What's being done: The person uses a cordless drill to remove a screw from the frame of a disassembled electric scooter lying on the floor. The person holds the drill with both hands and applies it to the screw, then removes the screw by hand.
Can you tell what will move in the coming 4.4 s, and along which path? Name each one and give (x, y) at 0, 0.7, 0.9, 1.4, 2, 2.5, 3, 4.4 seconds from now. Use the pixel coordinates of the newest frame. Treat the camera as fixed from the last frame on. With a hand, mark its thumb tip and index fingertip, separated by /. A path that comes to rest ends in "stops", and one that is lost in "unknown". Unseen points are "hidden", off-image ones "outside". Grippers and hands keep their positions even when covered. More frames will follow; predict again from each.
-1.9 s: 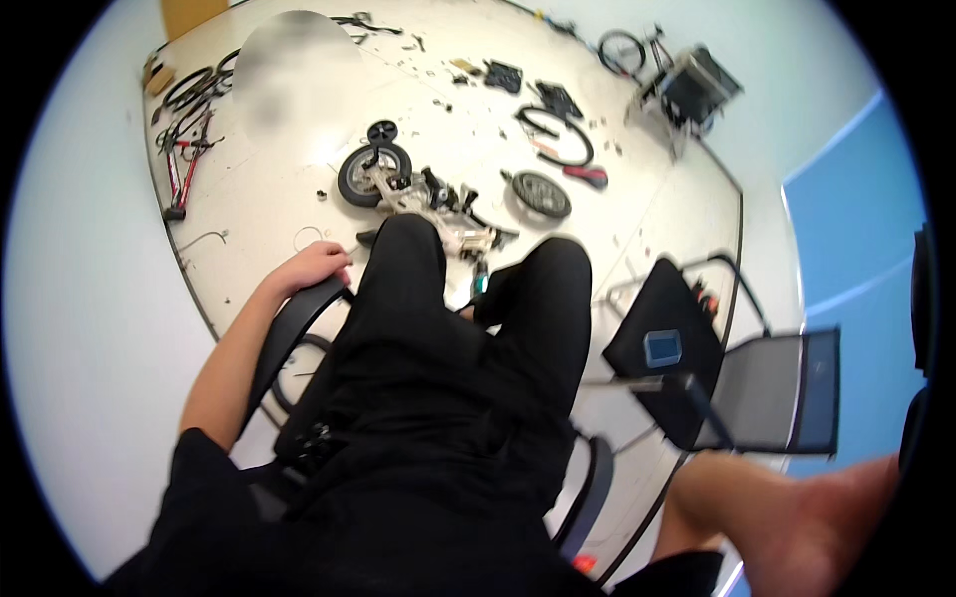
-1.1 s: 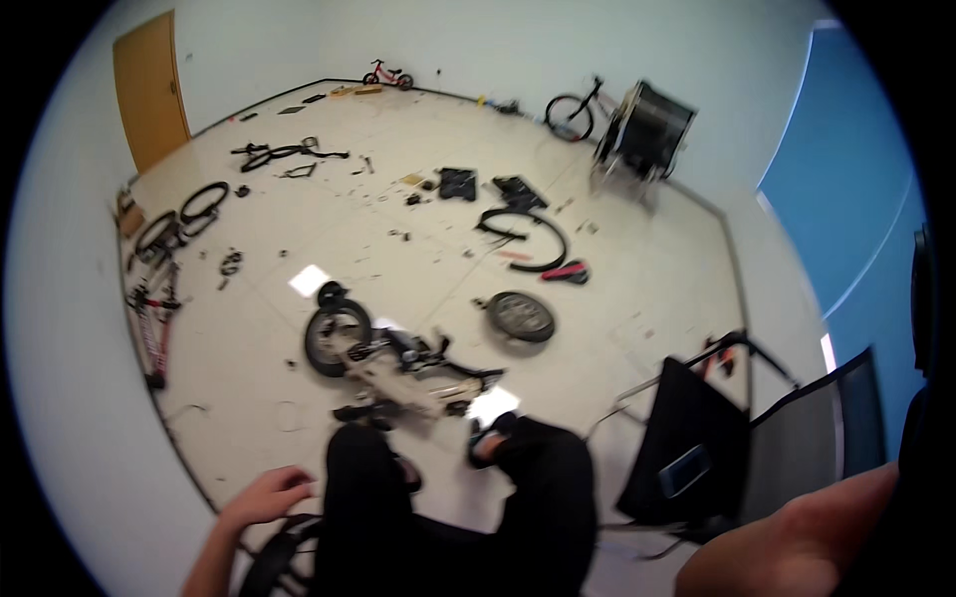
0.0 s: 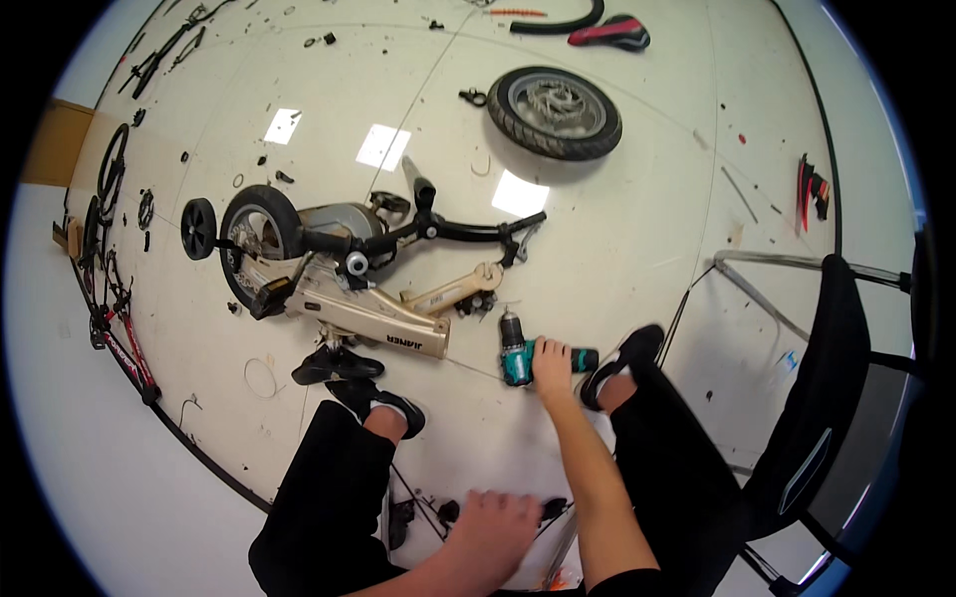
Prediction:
teal and black cordless drill: (529, 360) (538, 395) (501, 421) (466, 342) (440, 372) (457, 350) (437, 358) (421, 378)
left hand: (516, 529)/(518, 507) (463, 428)/(439, 404) (397, 382)/(388, 367) (399, 334)/(451, 339) (401, 357)/(447, 370) (405, 343)/(436, 351) (395, 343)/(420, 361) (412, 356)/(447, 369)
right hand: (541, 361)/(544, 340) (551, 409)/(558, 388) (511, 438)/(503, 405) (427, 360)/(418, 356) (415, 393)/(412, 404) (415, 364)/(417, 377) (403, 378)/(412, 381) (413, 391)/(410, 382)

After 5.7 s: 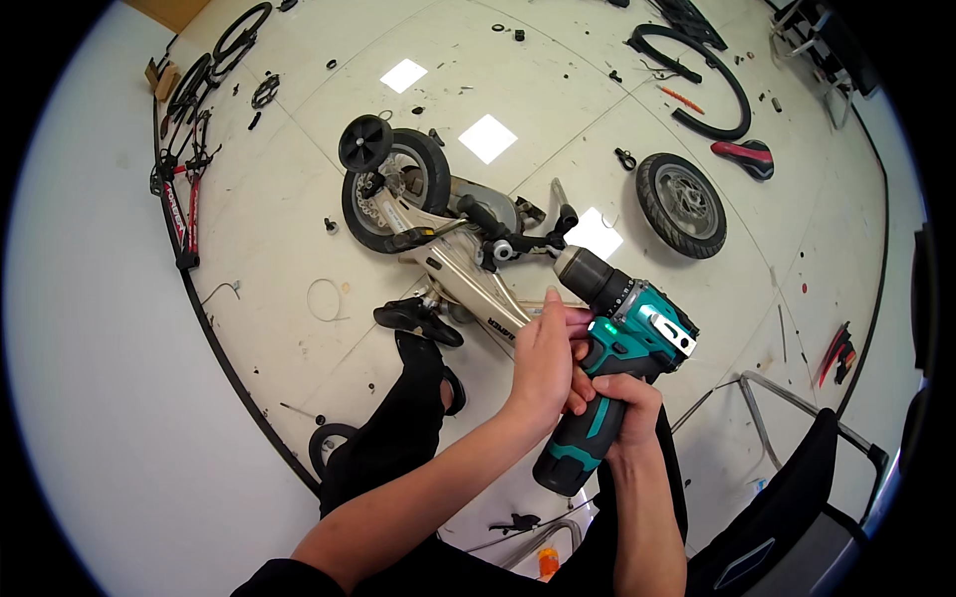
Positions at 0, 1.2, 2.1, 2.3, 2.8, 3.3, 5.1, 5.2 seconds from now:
left hand: (552, 293)/(591, 327) (569, 309)/(584, 327) (568, 310)/(585, 330) (567, 309)/(583, 332) (566, 310)/(584, 333) (567, 310)/(586, 333) (584, 312)/(596, 335) (584, 312)/(597, 336)

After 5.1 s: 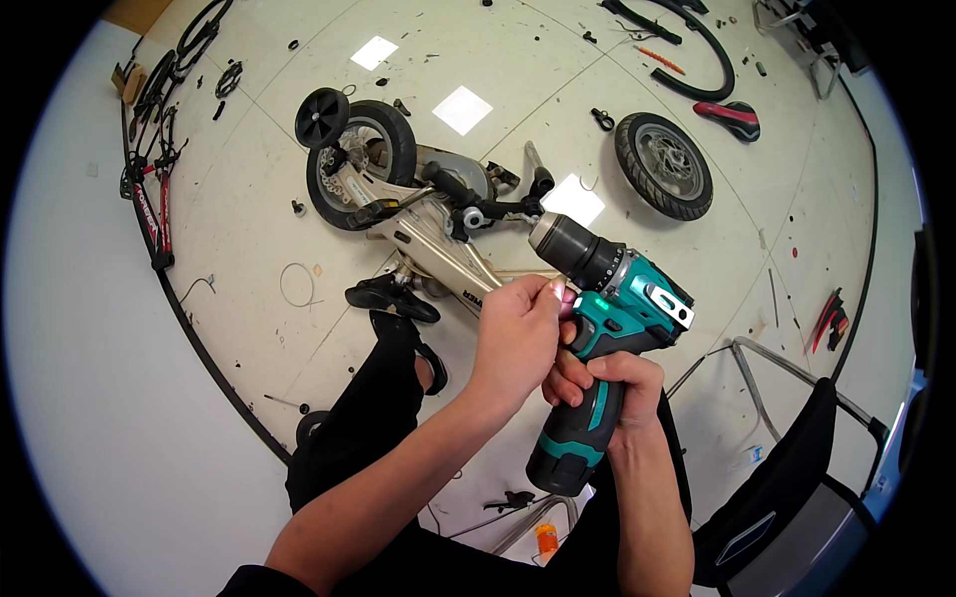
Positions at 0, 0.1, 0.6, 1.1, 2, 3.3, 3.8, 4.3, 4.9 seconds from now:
left hand: (560, 279)/(576, 305) (561, 279)/(577, 305) (564, 280)/(576, 304) (560, 282)/(574, 303) (560, 281)/(575, 303) (558, 286)/(559, 304) (555, 285)/(549, 308) stops

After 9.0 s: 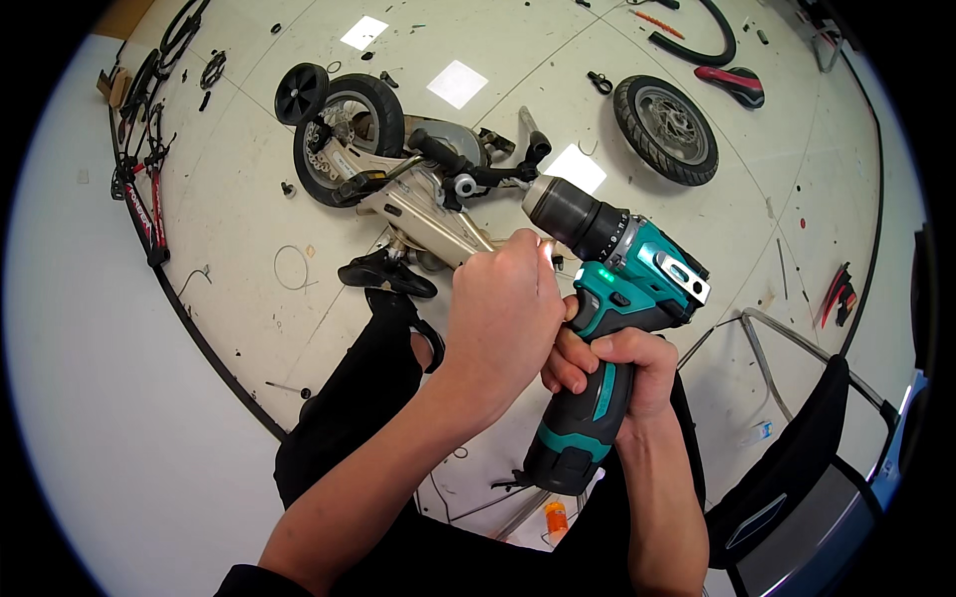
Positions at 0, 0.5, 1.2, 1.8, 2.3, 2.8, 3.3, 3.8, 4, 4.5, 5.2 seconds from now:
left hand: (541, 250)/(542, 274) (541, 251)/(544, 271) (541, 240)/(542, 265) (540, 230)/(552, 259) (553, 228)/(564, 258) (551, 234)/(563, 260) (552, 236)/(562, 259) stops
right hand: (611, 344)/(567, 312) (610, 338)/(569, 309) (601, 341)/(560, 313) (589, 345)/(563, 313) (599, 349)/(573, 317) (589, 345)/(566, 312) (588, 348)/(565, 312) (586, 349)/(563, 313) stops

